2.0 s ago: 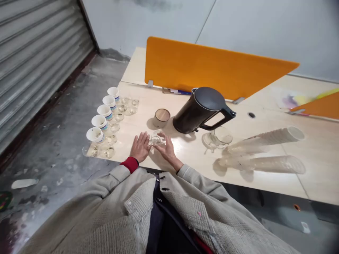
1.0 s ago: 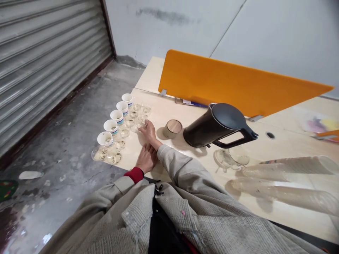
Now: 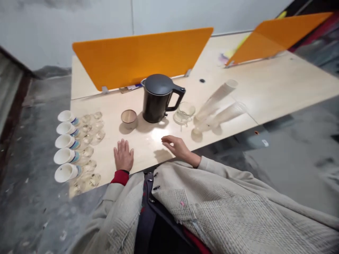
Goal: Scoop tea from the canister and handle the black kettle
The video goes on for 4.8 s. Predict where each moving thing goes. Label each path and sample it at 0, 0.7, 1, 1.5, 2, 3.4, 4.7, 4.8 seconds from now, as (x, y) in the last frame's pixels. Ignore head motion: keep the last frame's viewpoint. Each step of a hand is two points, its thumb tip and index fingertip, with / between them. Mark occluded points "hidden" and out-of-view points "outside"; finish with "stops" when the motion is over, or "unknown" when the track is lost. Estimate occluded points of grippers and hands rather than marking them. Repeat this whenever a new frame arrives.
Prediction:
clear plastic cup: hidden (208, 125) (209, 124) (172, 137) (134, 144) stops
round tea canister: (129, 121) (129, 121) (129, 121) (129, 121) (129, 121) (134, 122) (157, 149) (157, 149)
round wooden canister lid: (129, 116) (129, 116) (129, 116) (129, 116) (129, 116) (132, 119) (157, 146) (157, 146)
right hand: (162, 142)/(160, 141) (208, 126)/(205, 127) (212, 125)/(208, 126) (176, 137)/(172, 140) (137, 146)/(134, 147) (129, 125)/(129, 112) (161, 131)/(157, 124) (156, 125)/(152, 122)

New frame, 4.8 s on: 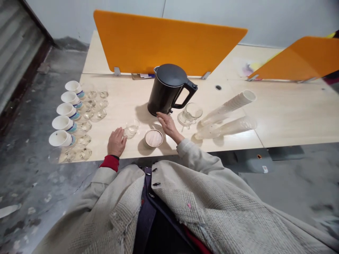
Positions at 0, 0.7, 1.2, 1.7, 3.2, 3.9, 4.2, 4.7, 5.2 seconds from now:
round wooden canister lid: (154, 138) (154, 138) (153, 138) (151, 139) (166, 135) stops
long golden spoon: hidden hidden hidden hidden (191, 118) (156, 142) (156, 144) (160, 135) (160, 125)
left hand: (126, 136)/(125, 130) (125, 136)/(125, 131) (135, 146)/(136, 140) (156, 148)/(148, 131) (153, 149)/(143, 133) stops
right hand: (158, 116)/(155, 113) (164, 104)/(161, 110) (151, 150)/(153, 130) (144, 144)/(149, 129) (196, 113)/(193, 115) (157, 143)/(153, 143) (153, 143)/(151, 144) (170, 130)/(168, 133) (173, 122)/(170, 124)

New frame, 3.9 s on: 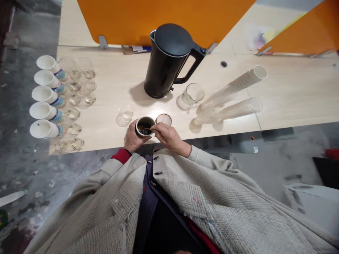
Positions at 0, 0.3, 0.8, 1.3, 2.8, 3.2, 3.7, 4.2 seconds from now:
long golden spoon: (153, 130) (152, 133) (156, 122) (156, 112) (159, 120) (163, 127) (193, 100) (202, 95)
right hand: (154, 131)/(149, 131) (149, 131)/(146, 132) (168, 117)/(166, 120) (171, 107)/(167, 109) (172, 119)/(168, 120) (166, 129)/(160, 128) (210, 106)/(205, 105) (207, 95)/(204, 96)

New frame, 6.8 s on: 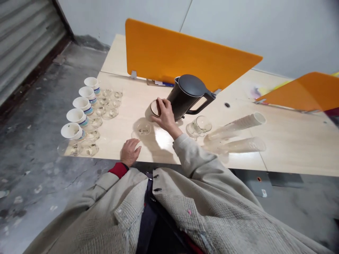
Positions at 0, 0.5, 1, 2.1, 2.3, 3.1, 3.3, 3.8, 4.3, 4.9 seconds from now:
round tea canister: (155, 110) (144, 107) stops
round wooden canister lid: (157, 107) (144, 104) stops
black electric kettle: (184, 97) (184, 97) (184, 97) (187, 127) (186, 134) (172, 140) (171, 140) (170, 139) (180, 134) (185, 111)
left hand: (140, 146)/(140, 141) (140, 147)/(141, 142) (141, 147)/(141, 141) (148, 150)/(148, 142) (164, 156)/(159, 135) (169, 160)/(167, 145) (169, 160)/(167, 145) (169, 159)/(167, 145) (169, 155)/(164, 133) (160, 157)/(162, 139)
right hand: (151, 117)/(156, 98) (139, 112)/(144, 97) (194, 110)/(208, 101) (205, 135)/(206, 145) (205, 143)/(208, 153) (185, 135)/(193, 140) (183, 134)/(191, 137) (182, 133)/(190, 137) (202, 137)/(206, 145) (207, 114)/(205, 122)

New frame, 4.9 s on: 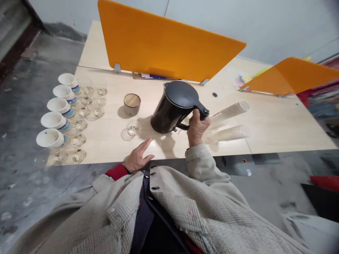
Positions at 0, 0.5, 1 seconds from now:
black electric kettle: (174, 107) (173, 88) (175, 86)
left hand: (152, 156)/(152, 138) (143, 157)/(144, 144) (120, 141)/(117, 134)
right hand: (196, 108)/(194, 116) (192, 85)/(189, 90) (190, 86)/(194, 87)

